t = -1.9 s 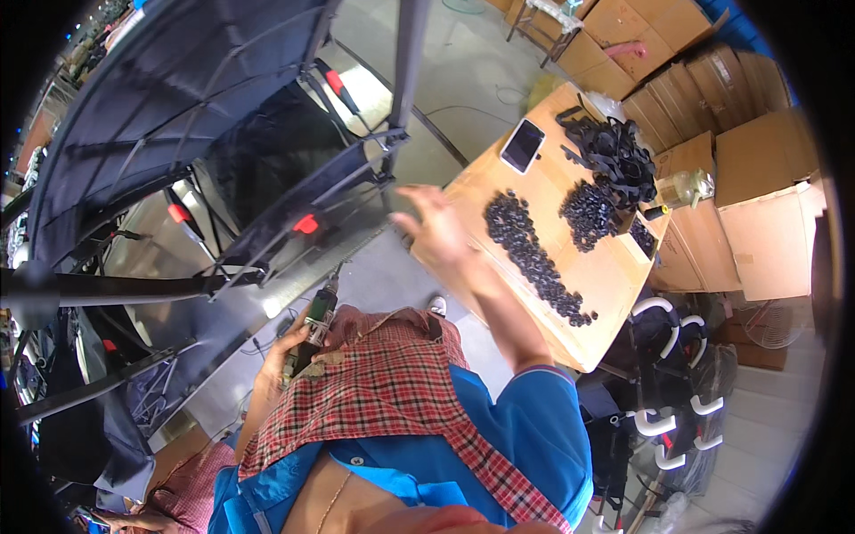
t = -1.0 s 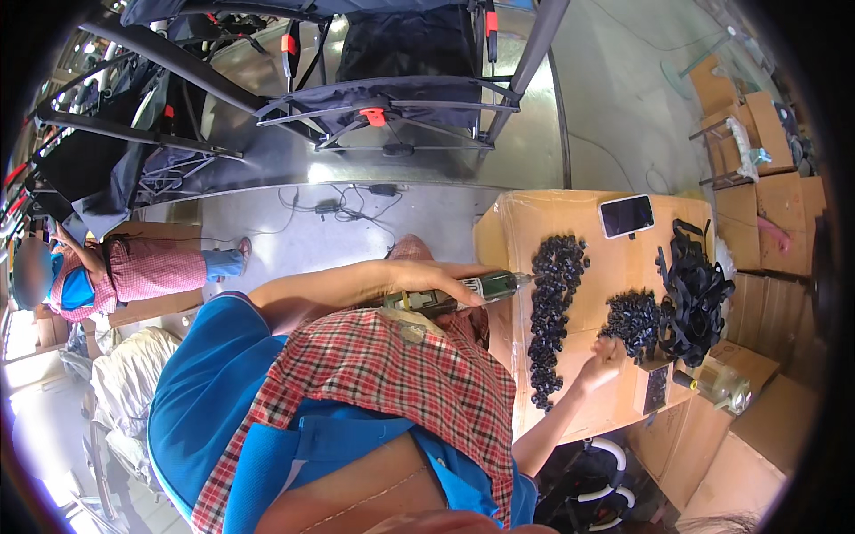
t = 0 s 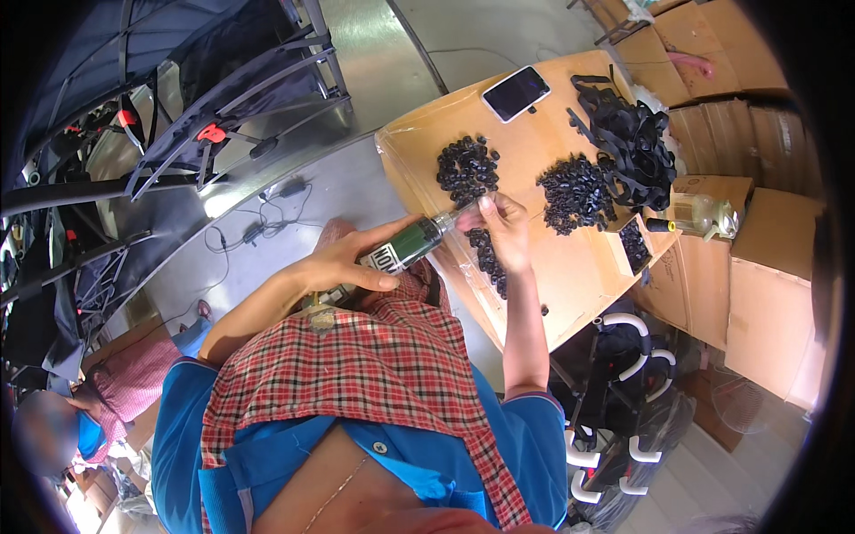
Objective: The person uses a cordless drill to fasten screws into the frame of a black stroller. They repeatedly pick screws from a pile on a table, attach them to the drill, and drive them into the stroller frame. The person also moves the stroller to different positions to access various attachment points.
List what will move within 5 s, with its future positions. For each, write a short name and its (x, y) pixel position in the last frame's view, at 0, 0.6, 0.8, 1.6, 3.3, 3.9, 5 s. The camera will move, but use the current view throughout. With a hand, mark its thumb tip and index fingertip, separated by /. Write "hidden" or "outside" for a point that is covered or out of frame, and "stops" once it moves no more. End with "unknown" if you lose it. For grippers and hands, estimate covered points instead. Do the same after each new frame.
green electric drill: (397, 251) (393, 245) (401, 245) (225, 227) (131, 222) (139, 161) (145, 146)
black stroller with white handles: (174, 87) (174, 87) (174, 87) (174, 87) (187, 28) (178, 21) (173, 16)
small black screw: (481, 202) (467, 193) (476, 195) (285, 97) (111, 132) (106, 107) hidden
small black plastic clip: hidden hidden (575, 189) (312, 86) (109, 128) (124, 92) hidden
left hand: (396, 286)/(414, 215) (398, 279)/(410, 215) (404, 275)/(416, 211) (201, 265)/(261, 163) (118, 247)/(139, 172) (126, 155)/(138, 136) (145, 143)/(139, 126)
right hand: (484, 193)/(477, 204) (566, 185)/(568, 184) (568, 180)/(571, 178) (318, 105)/(308, 82) (147, 87)/(163, 81) (143, 81)/(145, 75) (144, 82)/(147, 77)

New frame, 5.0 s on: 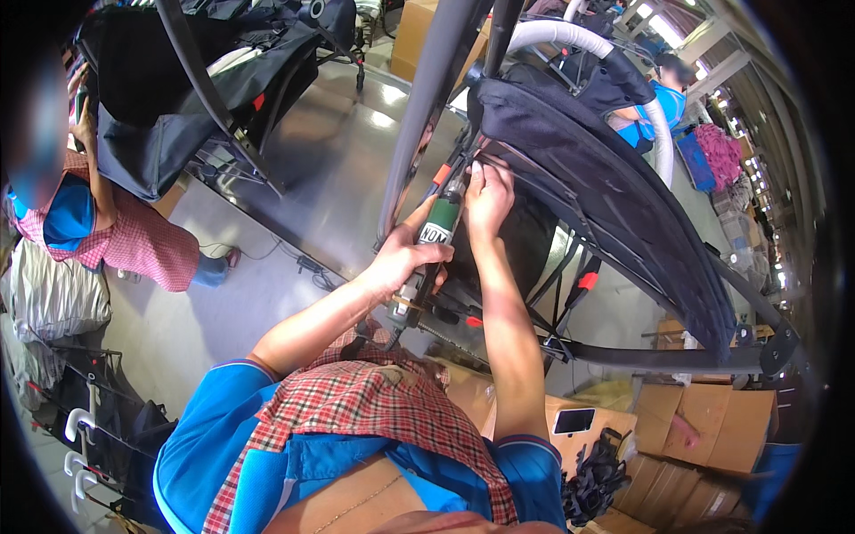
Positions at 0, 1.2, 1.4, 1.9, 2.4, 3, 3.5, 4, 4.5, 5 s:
green electric drill: (434, 234) (487, 459) (488, 467) (494, 490) (481, 493) (475, 488) (497, 457) (452, 355) (461, 318) (507, 312)
black stroller with white handles: (561, 200) (526, 229) (526, 229) (526, 229) (526, 229) (526, 229) (526, 229) (526, 229) (522, 185) (510, 186)
small black screw: hidden hidden hidden (518, 486) (508, 495) (526, 500) (562, 449) (556, 333) (551, 271) (586, 270)
small black plastic clip: hidden hidden hidden hidden hidden hidden (563, 440) (560, 333) (555, 269) (589, 268)
left hand: (450, 253)/(440, 197) (486, 477)/(496, 446) (489, 487)/(496, 452) (490, 511)/(503, 479) (477, 513)/(494, 482) (472, 505)/(490, 475) (489, 482)/(519, 440) (427, 376)/(494, 330) (440, 340)/(490, 283) (528, 340)/(528, 275)
right hand: (474, 165)/(476, 163) (524, 473)/(528, 469) (525, 471)/(528, 469) (522, 489)/(525, 484) (512, 495)/(509, 494) (529, 500)/(534, 498) (556, 445)/(568, 441) (643, 354)/(629, 315) (597, 255)/(597, 245) (570, 246)/(583, 236)

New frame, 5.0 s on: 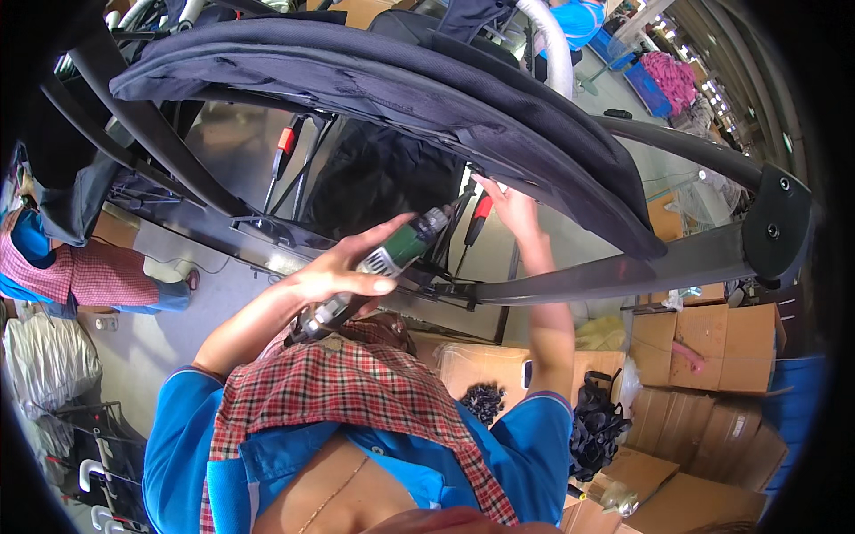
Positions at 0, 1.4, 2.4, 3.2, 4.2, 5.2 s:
green electric drill: (381, 263) (430, 247) (129, 285) (286, 164) (318, 371) (426, 471)
black stroller with white handles: (394, 133) (399, 134) (398, 140) (409, 127) (377, 218) (377, 218)
left hand: (397, 289)/(410, 217) (447, 273)/(440, 211) (103, 337)/(176, 319) (318, 132)/(308, 158) (352, 373)/(351, 364) (422, 498)/(451, 455)
right hand: (482, 180)/(496, 165) (489, 180)/(491, 171) (477, 210)/(478, 206) (505, 185)/(497, 194) (502, 457)/(506, 456) (489, 463)/(484, 458)

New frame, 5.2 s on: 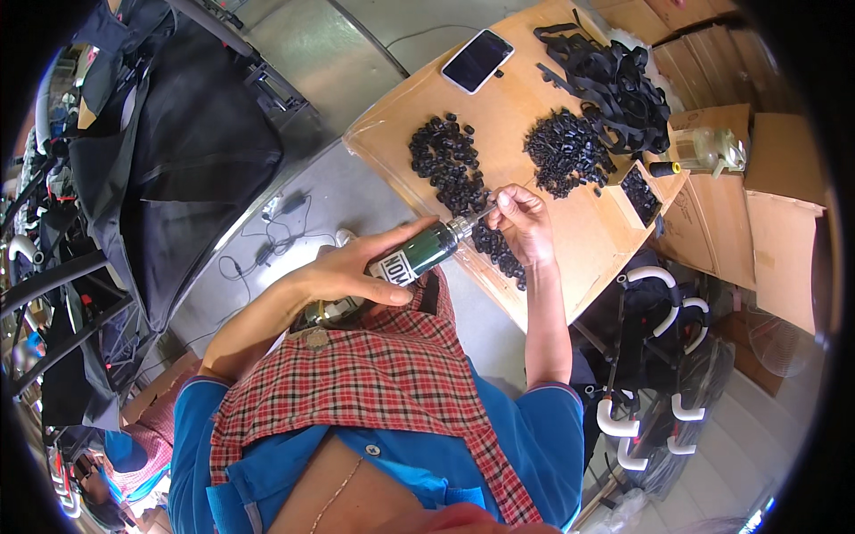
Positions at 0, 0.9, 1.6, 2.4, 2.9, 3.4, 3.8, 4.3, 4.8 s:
green electric drill: (402, 264) (402, 269) (378, 255) (142, 343) (88, 342) (76, 334) (74, 332) (57, 323) (40, 308)
black stroller with white handles: (160, 147) (160, 147) (160, 147) (160, 147) (160, 147) (160, 147) (16, 286) (14, 306) (21, 271)
small black screw: (494, 206) (495, 215) (485, 152) (69, 214) (35, 267) (29, 262) (28, 266) hidden hidden
small black plastic clip: hidden hidden (546, 117) (87, 158) (37, 244) (26, 260) (27, 266) hidden hidden
left hand: (412, 303)/(432, 222) (411, 307)/(433, 230) (388, 303)/(411, 193) (168, 397)/(115, 261) (96, 390)/(82, 283) (85, 379)/(69, 276) (91, 382)/(66, 286) (67, 366)/(47, 270) (51, 345)/(25, 262)
right hand: (503, 196)/(494, 196) (499, 204)/(490, 217) (544, 126)/(546, 114) (102, 164)/(71, 154) (47, 245)/(29, 245) (135, 76)/(164, 21) unknown

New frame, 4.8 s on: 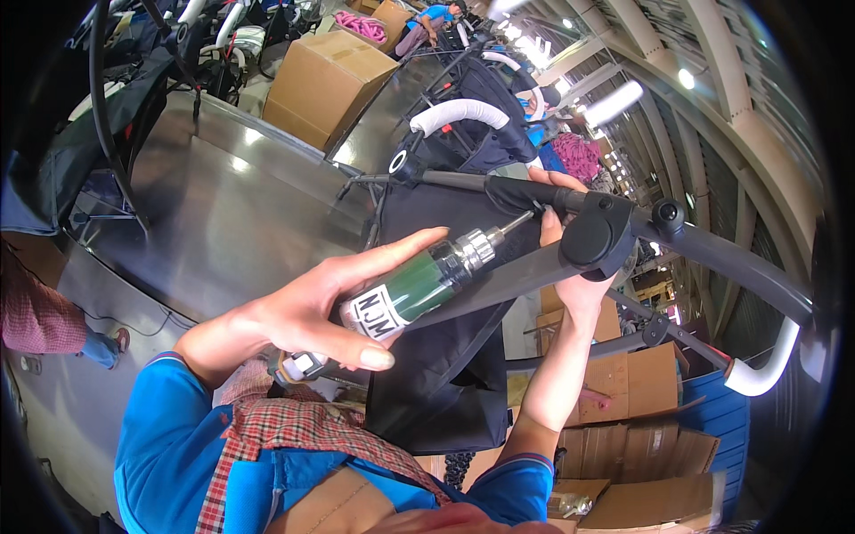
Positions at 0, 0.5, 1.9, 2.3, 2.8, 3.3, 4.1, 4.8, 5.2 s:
green electric drill: (394, 299) (414, 309) (416, 331) (415, 326) (268, 353) (271, 422) (235, 378) (299, 327) (301, 329)
black stroller with white handles: (454, 260) (453, 254) (442, 250) (440, 246) (449, 275) (372, 247) (138, 150) (150, 140) (150, 140)
black stroller with white handles: hidden (499, 113) (499, 113) (499, 113) (499, 113) (499, 113) (499, 113) (452, 136) (464, 138)
left hand: (389, 370)/(430, 236) (424, 378)/(448, 235) (438, 375)/(460, 257) (429, 347)/(470, 268) (268, 309)/(286, 317) (271, 392)/(281, 411) (250, 349)/(254, 352) (307, 302)/(312, 320) (305, 311)/(312, 321)
right hand: (543, 209)/(551, 176) (551, 214)/(554, 174) (544, 210)/(558, 172) (550, 219)/(561, 180) (634, 380)/(630, 359) (441, 280)/(414, 272) (265, 218)/(264, 212) (426, 168)/(427, 178) (432, 185)/(423, 193)

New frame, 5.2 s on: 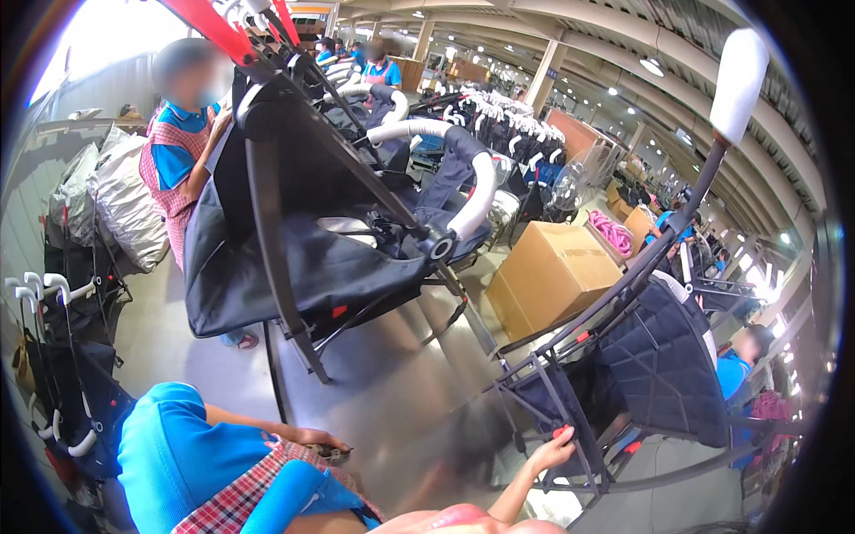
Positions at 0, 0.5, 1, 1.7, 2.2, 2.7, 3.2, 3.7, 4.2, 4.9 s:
green electric drill: (330, 454) (277, 458) (266, 524) outside outside outside outside outside outside outside
black stroller with white handles: (635, 380) (516, 498) outside stops
left hand: (348, 448)/(345, 459) (307, 464)/(291, 472) (263, 529)/outside outside outside unknown
right hand: (573, 426)/(563, 432) outside outside unknown

